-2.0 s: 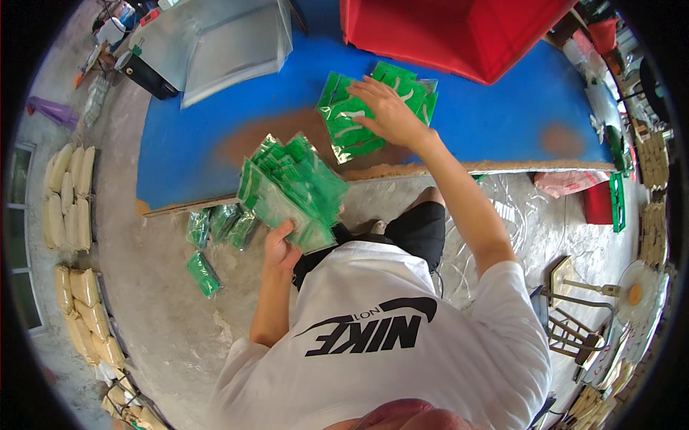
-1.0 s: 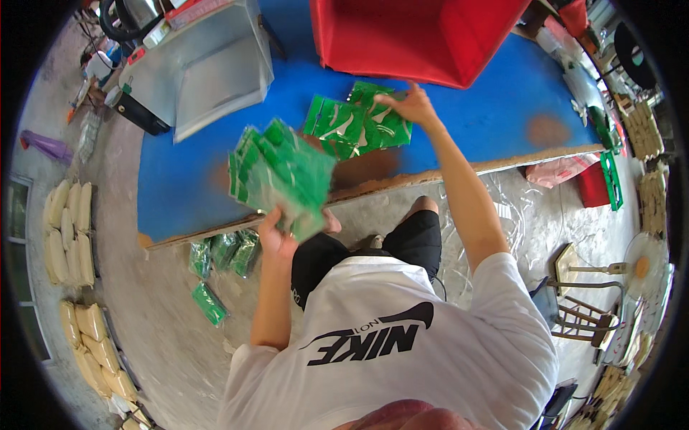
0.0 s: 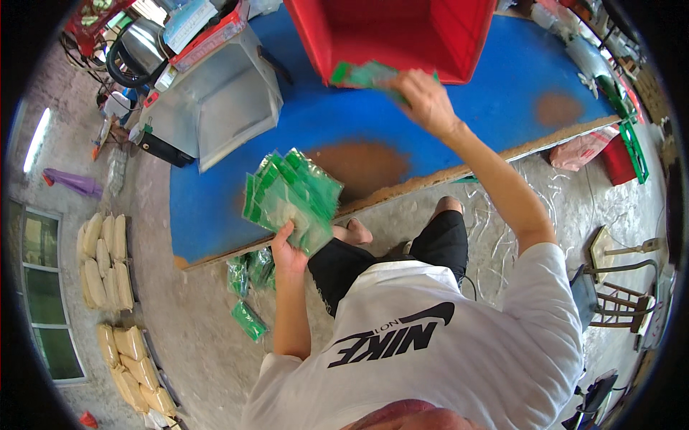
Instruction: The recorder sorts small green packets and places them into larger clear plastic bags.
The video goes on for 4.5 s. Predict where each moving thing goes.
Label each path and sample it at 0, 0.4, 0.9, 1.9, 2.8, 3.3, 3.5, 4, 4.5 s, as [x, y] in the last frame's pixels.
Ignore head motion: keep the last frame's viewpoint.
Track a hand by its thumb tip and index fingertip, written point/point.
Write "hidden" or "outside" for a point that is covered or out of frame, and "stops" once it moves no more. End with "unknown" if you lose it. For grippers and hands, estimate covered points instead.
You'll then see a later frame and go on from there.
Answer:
large stack of green packets: [293, 199] [294, 151] [313, 159] [327, 163] [323, 166] [338, 186] [337, 183] [337, 182] [364, 179]
small pile of green packets: [375, 78] [398, 114] stops
left hand: [289, 223]/[290, 206] [311, 186]/[296, 158] [320, 180]/[292, 142] [338, 193]/[285, 154] [336, 191]/[293, 154] [341, 208]/[301, 161] [309, 173]/[288, 163] [294, 170]/[296, 159] [244, 131]/[239, 138]
right hand: [393, 100]/[389, 81] [325, 182]/[332, 110] [324, 185]/[330, 131] [342, 174]/[341, 122] [334, 157]/[335, 139] [339, 201]/[326, 156] [324, 170]/[328, 157] [324, 181]/[328, 158] [379, 156]/[368, 157]

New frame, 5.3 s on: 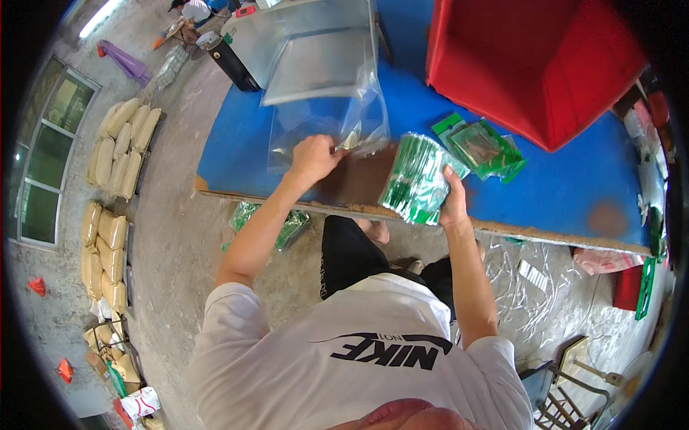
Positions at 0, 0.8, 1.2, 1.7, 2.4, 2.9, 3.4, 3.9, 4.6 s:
large stack of green packets: [420, 180] [397, 179] [392, 189] [369, 194] [386, 191] [370, 202] [362, 178] [365, 171] [288, 145]
large clear plastic bag: [328, 124] [370, 128] [367, 153] [374, 177] [402, 197] [391, 201] [379, 193] [384, 187] [293, 172]
left hand: [338, 153]/[326, 154] [387, 153]/[377, 154] [425, 184]/[417, 182] [446, 174]/[462, 166] [290, 158]/[272, 149] [319, 179]/[347, 175] [310, 167]/[333, 162] [326, 176]/[335, 170] [301, 138]/[284, 117]
right hand: [445, 167]/[427, 159] [403, 157]/[402, 154] [395, 161]/[386, 160] [371, 171]/[377, 155] [389, 169]/[380, 171] [365, 178]/[360, 184] [422, 159]/[375, 156] [430, 165]/[380, 153] [372, 292]/[358, 290]

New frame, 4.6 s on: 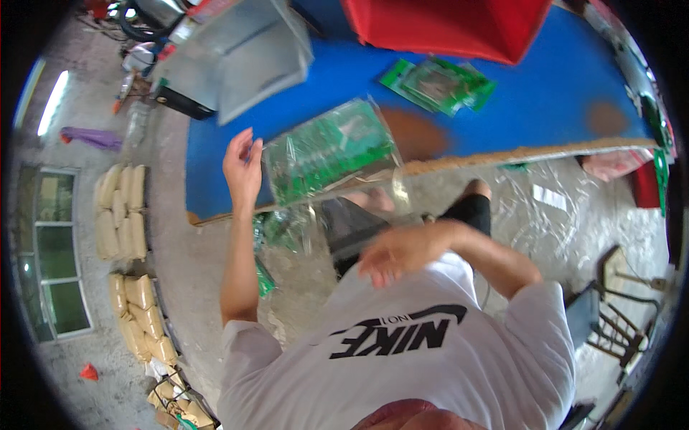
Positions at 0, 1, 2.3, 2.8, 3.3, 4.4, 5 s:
small pile of green packets: [439, 85] [439, 85] [428, 100] [362, 182] [365, 189] [377, 133] [261, 140]
left hand: [260, 141]/[239, 129] [368, 194]/[371, 190] [383, 196]/[378, 185] [369, 196]/[375, 184] [366, 209]/[364, 192] [383, 149]/[375, 136] [264, 156]/[254, 149]
right hand: [370, 263]/[359, 266] [392, 175]/[394, 147] [432, 145]/[433, 123] [393, 193]/[387, 177] [384, 193]/[386, 179] [392, 150]/[400, 117] [411, 128]/[413, 123]

